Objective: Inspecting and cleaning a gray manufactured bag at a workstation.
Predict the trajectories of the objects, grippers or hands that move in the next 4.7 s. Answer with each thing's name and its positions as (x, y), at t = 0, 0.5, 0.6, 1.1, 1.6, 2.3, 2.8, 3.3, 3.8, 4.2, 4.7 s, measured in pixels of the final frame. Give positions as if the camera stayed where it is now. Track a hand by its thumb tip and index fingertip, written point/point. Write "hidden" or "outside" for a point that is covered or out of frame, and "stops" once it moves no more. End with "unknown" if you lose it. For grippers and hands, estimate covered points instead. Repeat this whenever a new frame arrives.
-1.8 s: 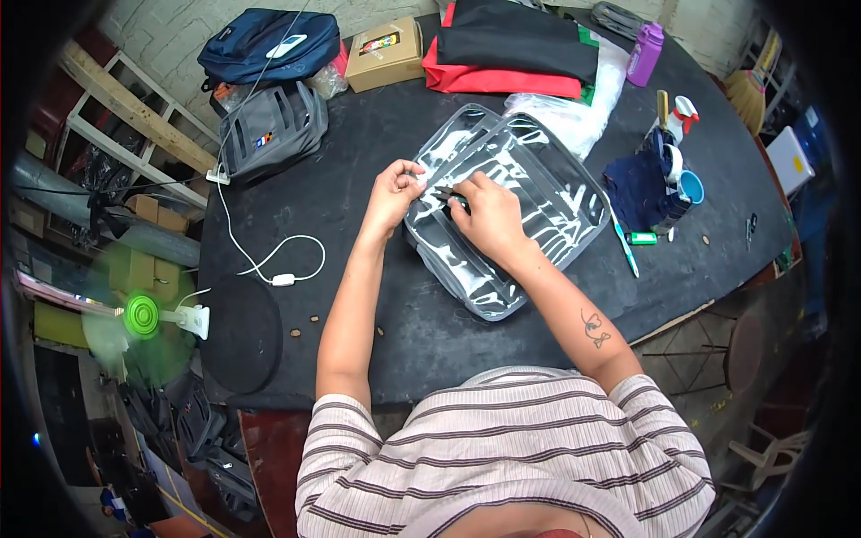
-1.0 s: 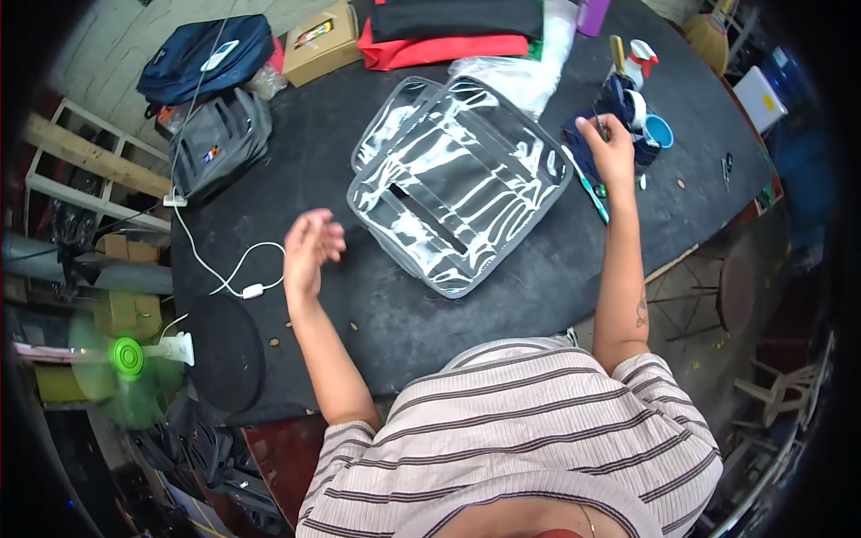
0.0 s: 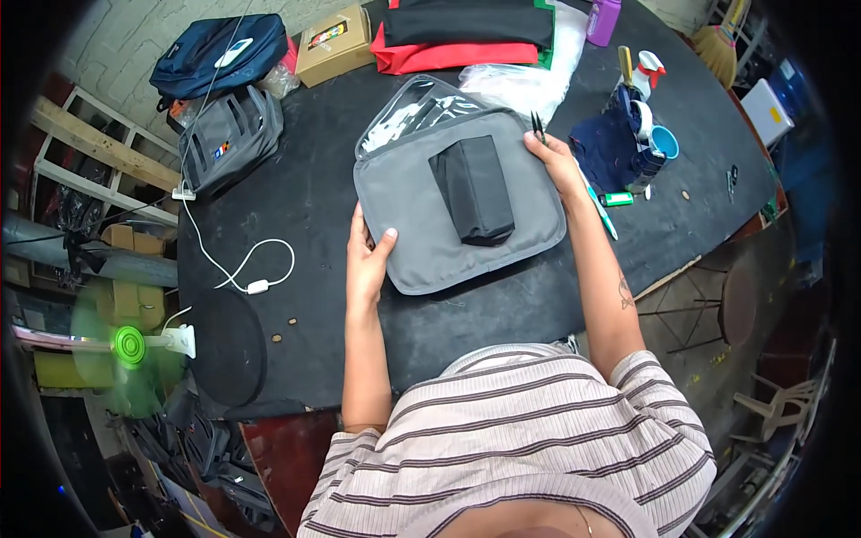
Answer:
gray bag with clear panel and flag patch: (460, 202) (460, 199) (460, 200) (459, 197) (461, 195) (458, 191) (456, 191) (454, 188) (453, 190) (478, 144) (497, 78)
green-handled thread snips: (538, 129) (566, 192) (566, 194) (572, 206) (543, 261) (541, 251) (541, 252) (519, 248) (574, 231) (584, 236) (609, 252)
left hand: (396, 228)/(368, 198) (384, 214)/(375, 203) (390, 214)/(379, 201) (475, 262)/(488, 254) (487, 261)/(493, 253) (486, 252)/(494, 248) (487, 248)/(489, 243) (481, 235)/(485, 229) (345, 178)/(342, 168) (388, 130)/(404, 123) (486, 152)/(463, 141)
right hand: (528, 134)/(519, 140) (572, 189)/(582, 183) (571, 187)/(570, 190) (575, 213)/(581, 203) (511, 265)/(526, 269) (505, 252)/(528, 253) (527, 256)/(542, 243) (526, 255)/(533, 244) (577, 214)/(574, 205) (516, 110)/(511, 96) (542, 107)/(560, 72)

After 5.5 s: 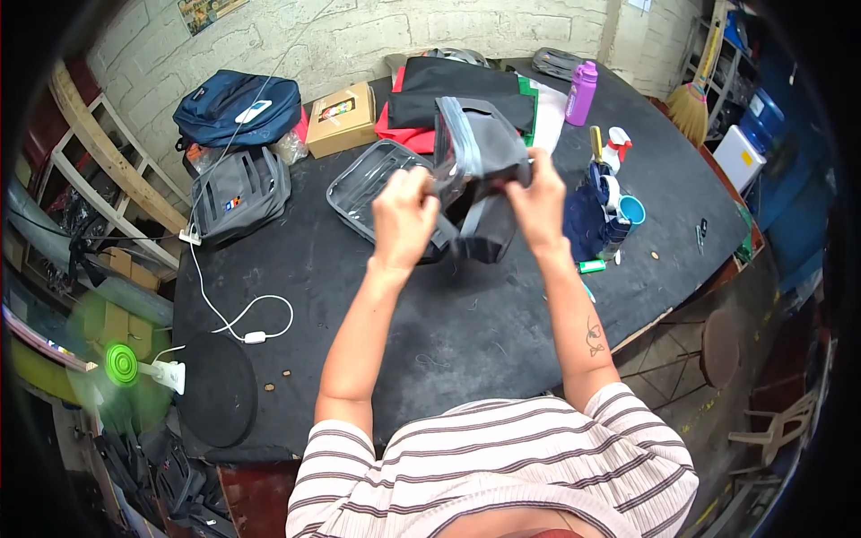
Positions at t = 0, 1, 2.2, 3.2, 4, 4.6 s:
gray bag with clear panel and flag patch: (479, 175) (479, 192) (470, 170) (532, 206) (529, 227) (498, 239)
left hand: (424, 195)/(420, 189) (438, 220)/(417, 210) (463, 209)/(457, 218) (515, 310)/(488, 314) (526, 278)/(507, 276) (435, 140)/(440, 129)
right hand: (506, 177)/(529, 154) (525, 182)/(539, 174) (479, 224)/(477, 206) (486, 150)/(476, 152) (488, 200)/(478, 194) (465, 185)/(464, 154)

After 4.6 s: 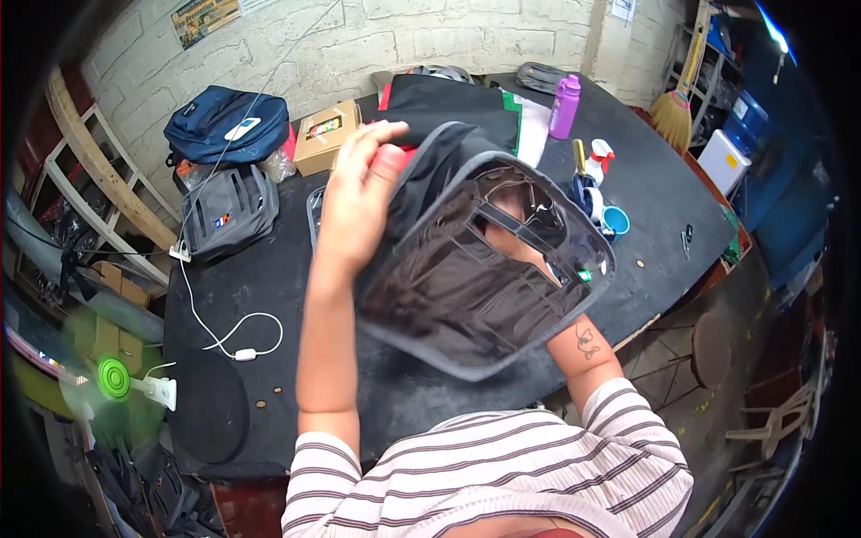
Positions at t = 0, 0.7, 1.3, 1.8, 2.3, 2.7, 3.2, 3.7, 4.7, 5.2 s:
gray bag with clear panel and flag patch: (482, 253) (473, 304) (434, 292) (414, 306) (455, 326) (459, 319) (433, 295) (431, 323) (428, 327) (439, 336)
left hand: (417, 159)/(423, 147) (433, 240)/(450, 219) (503, 318)/(496, 276) (368, 190)/(354, 199) (308, 225)/(315, 228) (408, 315)/(402, 312) (366, 311)/(367, 285) (340, 265)/(355, 280) (400, 268)/(398, 243) (370, 265)/(401, 266)
right hand: (449, 201)/(447, 170) (436, 226)/(440, 212) (469, 251)/(473, 244) (451, 330)/(476, 319) (526, 255)/(529, 261) (439, 337)/(423, 330) (407, 316)/(405, 278) (400, 332)/(411, 295) (439, 270)/(440, 232) (438, 241)/(446, 269)

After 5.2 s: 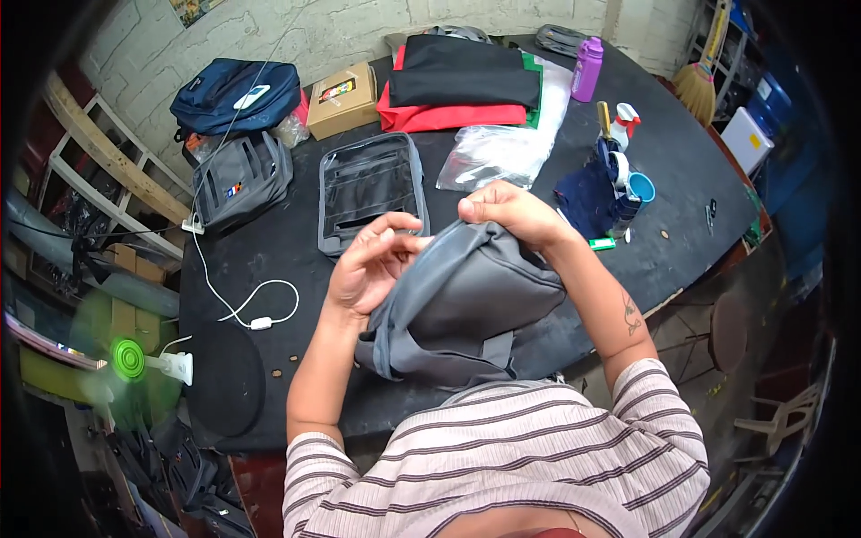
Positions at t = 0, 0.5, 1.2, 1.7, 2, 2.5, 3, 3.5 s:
gray bag with clear panel and flag patch: (460, 304) (452, 319) (494, 311) (480, 323) (494, 314) (446, 293) stops
left hand: (387, 227)/(420, 229) (380, 274)/(448, 260) (458, 261)/(464, 239) (475, 237)/(455, 250) (447, 214)/(448, 230) (342, 285)/(364, 257) (372, 240)/(402, 232) (375, 238)/(397, 233)
right hand: (459, 202)/(467, 231) (425, 216)/(441, 242) (503, 248)/(491, 253) (549, 327)/(533, 313) (481, 304)/(468, 284) (519, 175)/(501, 197) (416, 185)/(422, 208) (387, 207)/(396, 214)

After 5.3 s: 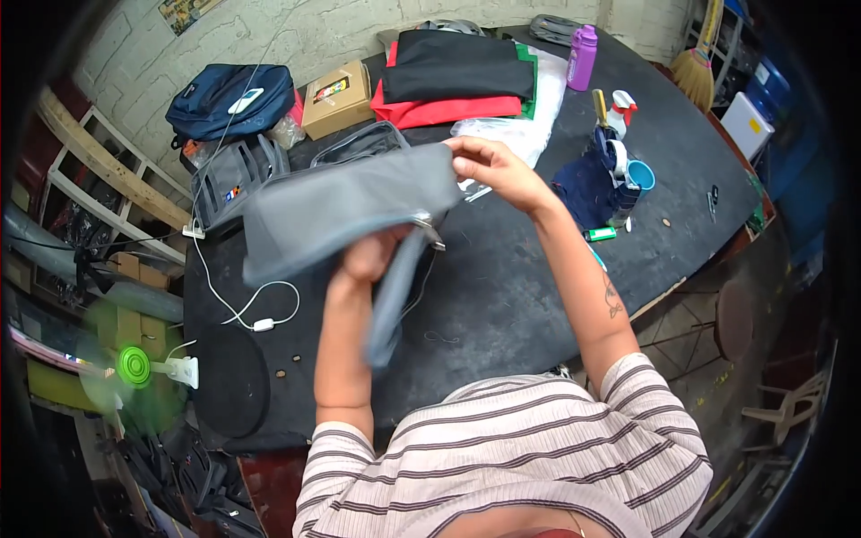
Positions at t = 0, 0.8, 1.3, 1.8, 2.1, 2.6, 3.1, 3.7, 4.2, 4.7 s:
gray bag with clear panel and flag patch: (352, 229) (428, 276) (397, 253) (415, 280) (416, 273) (410, 236) (433, 202) (444, 187) (449, 194) (451, 186)
green-handled thread snips: (584, 282) (584, 282) (584, 282) (584, 282) (584, 282) (584, 282) (584, 282) (584, 282) (584, 282) (566, 268)
left hand: (370, 188)/(386, 171) (402, 206)/(422, 166) (304, 192)/(331, 146) (376, 241)/(412, 207) (433, 228)/(466, 205) (379, 183)/(410, 152) (334, 248)/(358, 227) (371, 236)/(375, 227) (363, 241)/(370, 236) (458, 197)/(466, 188)
right hand: (454, 163)/(438, 152) (426, 154)/(423, 178) (465, 198)/(474, 218) (467, 184)/(474, 202) (467, 185)/(462, 207) (534, 199)/(508, 234) (530, 210)/(528, 169) (518, 214)/(524, 197) (525, 236)/(517, 232) (564, 283)/(573, 269)

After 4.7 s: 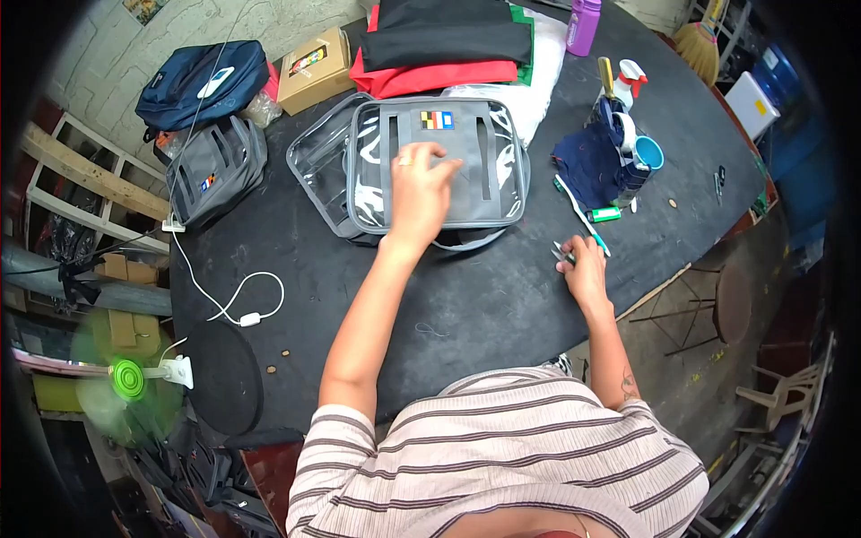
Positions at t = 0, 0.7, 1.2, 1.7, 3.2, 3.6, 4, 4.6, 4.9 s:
gray bag with clear panel and flag patch: (436, 167) (425, 169) (409, 224) stops
green-handled thread snips: (565, 254) (502, 217) (503, 263) (513, 243) (482, 239) (529, 205) (485, 246) (481, 240) (480, 239)
left hand: (445, 178)/(453, 169) (343, 178)/(333, 142) (428, 171)/(432, 161) (468, 248)/(461, 245) (467, 264)/(447, 214) (470, 249)/(457, 224) (449, 232)/(451, 232) (454, 230)/(458, 233) (459, 229)/(461, 232)
right hand: (562, 266)/(571, 251) (487, 223)/(505, 206) (492, 290)/(482, 261) (497, 245)/(505, 229) (489, 245)/(489, 228) (517, 214)/(523, 191) (491, 251)/(493, 232) stops

